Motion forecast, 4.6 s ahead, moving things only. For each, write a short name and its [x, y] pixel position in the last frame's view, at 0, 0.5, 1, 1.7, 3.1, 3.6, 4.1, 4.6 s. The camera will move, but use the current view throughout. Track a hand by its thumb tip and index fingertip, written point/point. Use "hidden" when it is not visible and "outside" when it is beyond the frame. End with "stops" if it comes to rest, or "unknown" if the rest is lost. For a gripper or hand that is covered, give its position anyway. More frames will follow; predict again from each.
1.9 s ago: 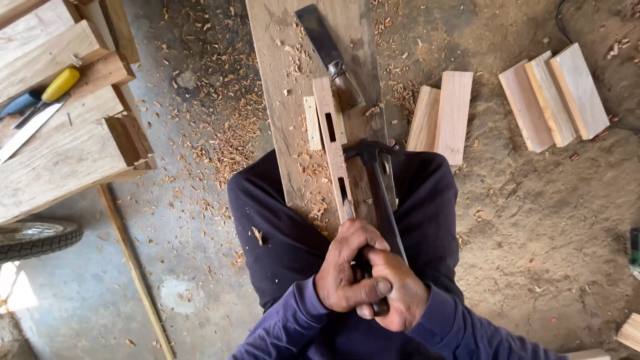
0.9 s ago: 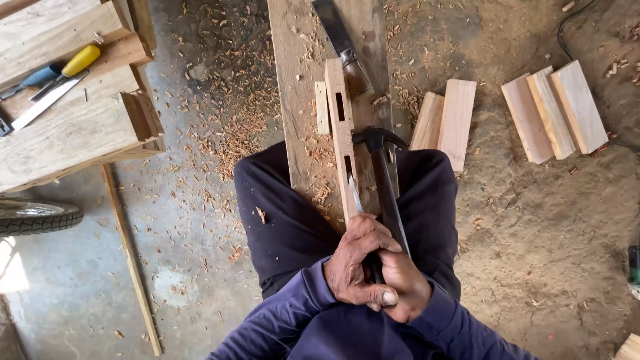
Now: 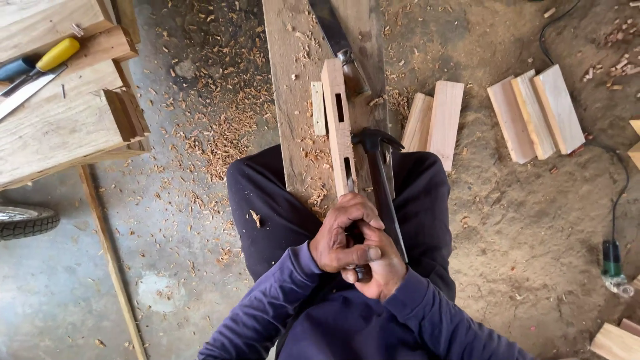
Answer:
narrow chisel with brown handle: [356, 230] [354, 234] [359, 229] [372, 239] [358, 233] [352, 226] [353, 238] [365, 238]
left hand: [374, 261]/[377, 227] [370, 258]/[373, 229] [388, 300]/[383, 260] [383, 284]/[399, 225] [366, 268]/[375, 221] [344, 247]/[365, 217] [372, 275]/[376, 237] [390, 293]/[389, 252]
right hand: [358, 221]/[344, 225] [354, 224]/[337, 228] [351, 283]/[341, 252] [375, 229]/[369, 253] [352, 248]/[349, 243] [352, 208]/[340, 221] [361, 242]/[354, 243] [365, 273]/[357, 252]

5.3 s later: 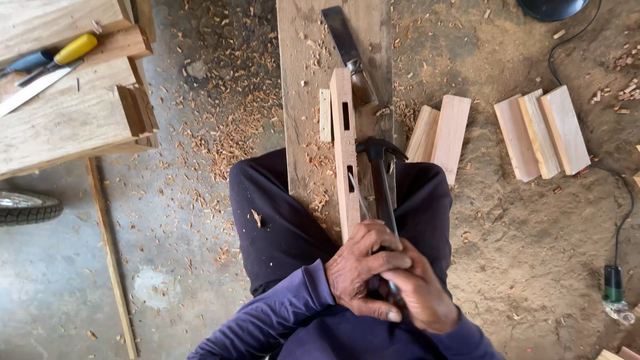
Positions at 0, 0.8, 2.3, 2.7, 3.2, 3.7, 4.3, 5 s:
narrow chisel with brown handle: [374, 240] [345, 126] [338, 117] [358, 129] [357, 115] [359, 138] [345, 128] [353, 163]
claw hammer with dark wooden handle: [383, 192] [383, 192] [383, 192] [384, 195] [422, 157] [420, 127] [466, 246] [431, 245]
left hand: [395, 312]/[400, 260] [377, 136]/[385, 114] [379, 125]/[382, 106] [394, 120]/[374, 122] [384, 101]/[375, 103] [389, 121]/[377, 124] [379, 106]/[376, 113] [385, 224]/[386, 204]
right hand: [382, 264]/[376, 244] [331, 85]/[318, 73] [309, 52]/[321, 84] [380, 185]/[395, 181] [408, 164]/[416, 170] [409, 147]/[416, 145] [442, 253]/[451, 248] [420, 259]/[436, 256]

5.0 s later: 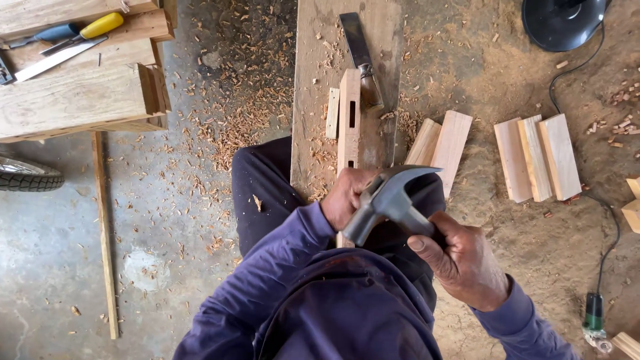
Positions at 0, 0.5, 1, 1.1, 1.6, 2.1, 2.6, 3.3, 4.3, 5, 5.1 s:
narrow chisel with brown handle: [356, 145] [359, 171] [361, 186] [352, 140] [366, 107] [361, 106] [364, 119] [369, 111] [368, 120] [375, 110] [377, 110]
claw hammer with dark wooden handle: [425, 228] [446, 212] [429, 216] [442, 206] [446, 189] [453, 169] [416, 115] [438, 83] [431, 132] [538, 80] [522, 67]
left hand: [382, 207]/[385, 187] [393, 172]/[373, 170] [382, 190]/[382, 171] [379, 148]/[372, 141] [401, 100]/[391, 107] [393, 95]/[387, 100] [391, 114]/[389, 105] [400, 101]/[391, 104] [402, 123]/[391, 118] [410, 100]/[398, 105] [412, 102]/[402, 104]
right hand: [413, 244]/[430, 244] [449, 233]/[440, 234] [421, 237]/[434, 239] [433, 229]/[438, 234] [453, 210]/[438, 216] [462, 188]/[449, 200] [411, 126]/[419, 149] [447, 85]/[446, 116] [424, 155]/[434, 166] [569, 17]/[562, 53] [545, 20]/[539, 57]

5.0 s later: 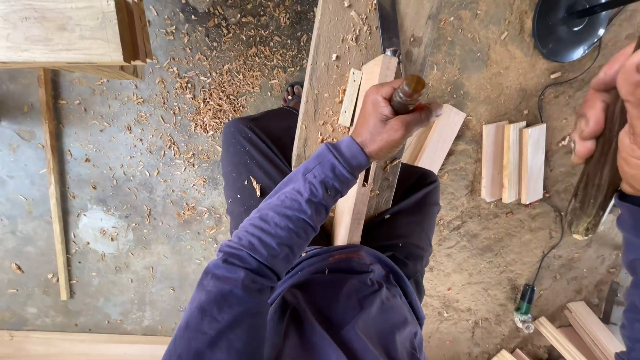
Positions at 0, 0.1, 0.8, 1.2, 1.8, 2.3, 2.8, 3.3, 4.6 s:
narrow chisel with brown handle: [397, 112] [398, 112] [392, 116] [385, 115] [401, 108] [394, 109] [393, 186] [394, 186] [403, 106]
claw hammer with dark wooden handle: [610, 140] [606, 125] [467, 118] [459, 133] outside outside [488, 187] [483, 260] [465, 249]
left hand: [437, 111]/[423, 112] [438, 112]/[426, 111] [427, 114]/[427, 102] [426, 118]/[419, 115] [442, 114]/[417, 117] [434, 112]/[408, 116] [431, 187]/[409, 180] [434, 196]/[406, 189] [447, 115]/[424, 120]
right hand: [632, 69]/[604, 100] [613, 68]/[584, 99] [448, 139]/[456, 148] [435, 139]/[442, 149] [543, 81]/[557, 80] [558, 82]/[566, 78] [463, 204]/[471, 197] [446, 262]/[464, 257] [469, 261]/[445, 259]

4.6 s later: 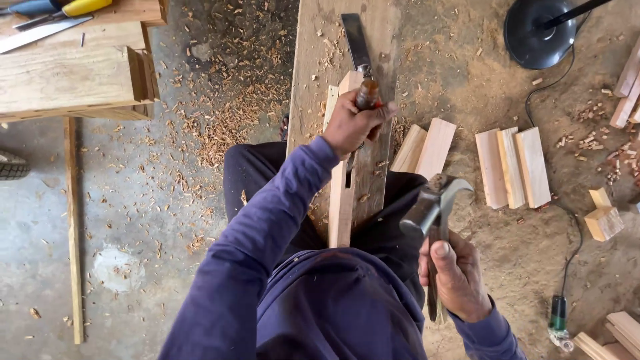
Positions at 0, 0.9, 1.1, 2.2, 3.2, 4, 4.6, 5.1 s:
narrow chisel with brown handle: [361, 118] [360, 186] [360, 203] [383, 177] hidden [367, 137] [359, 110] [354, 99]
claw hammer with dark wooden handle: [438, 238] [419, 226] [498, 288] [513, 239] [421, 233] [447, 219] [445, 222] [441, 235]
left hand: [399, 121]/[382, 128] [382, 211]/[376, 205] [392, 205]/[376, 201] [419, 185]/[396, 184] [395, 203]/[384, 192] [401, 134]/[375, 137] [392, 97]/[375, 105] [388, 75]/[371, 90]
right hand: [441, 247]/[424, 253] [412, 251]/[422, 242] [406, 259]/[430, 258] [525, 255]/[495, 242] [422, 247]/[422, 251] [452, 219]/[435, 231] [450, 222]/[431, 235] [446, 235]/[430, 249]

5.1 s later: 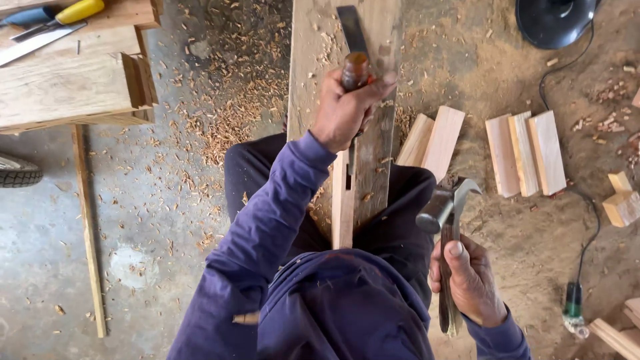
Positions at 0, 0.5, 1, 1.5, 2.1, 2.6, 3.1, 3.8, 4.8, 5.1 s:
narrow chisel with brown handle: [353, 105] [353, 124] [361, 229] [377, 259] [369, 255] [358, 231] [353, 228] stops
claw hammer with dark wooden handle: [449, 242] [444, 246] [384, 208] stops
left hand: [389, 78]/[371, 94] [388, 95]/[371, 107] [383, 236]/[381, 210] outside/[389, 322] [368, 285]/[396, 246] [371, 239]/[380, 231] [368, 227]/[373, 223] [363, 246]/[370, 231] [361, 244]/[364, 235] [370, 244]/[372, 229]
right hand: [454, 244]/[438, 256] [447, 247]/[431, 259] [377, 196]/[375, 203] [381, 263]/[365, 269] [382, 251]/[367, 269] [366, 227]/[351, 245] [363, 217]/[348, 226] [361, 228]/[347, 245] [361, 228]/[349, 255] [364, 222]/[351, 248]

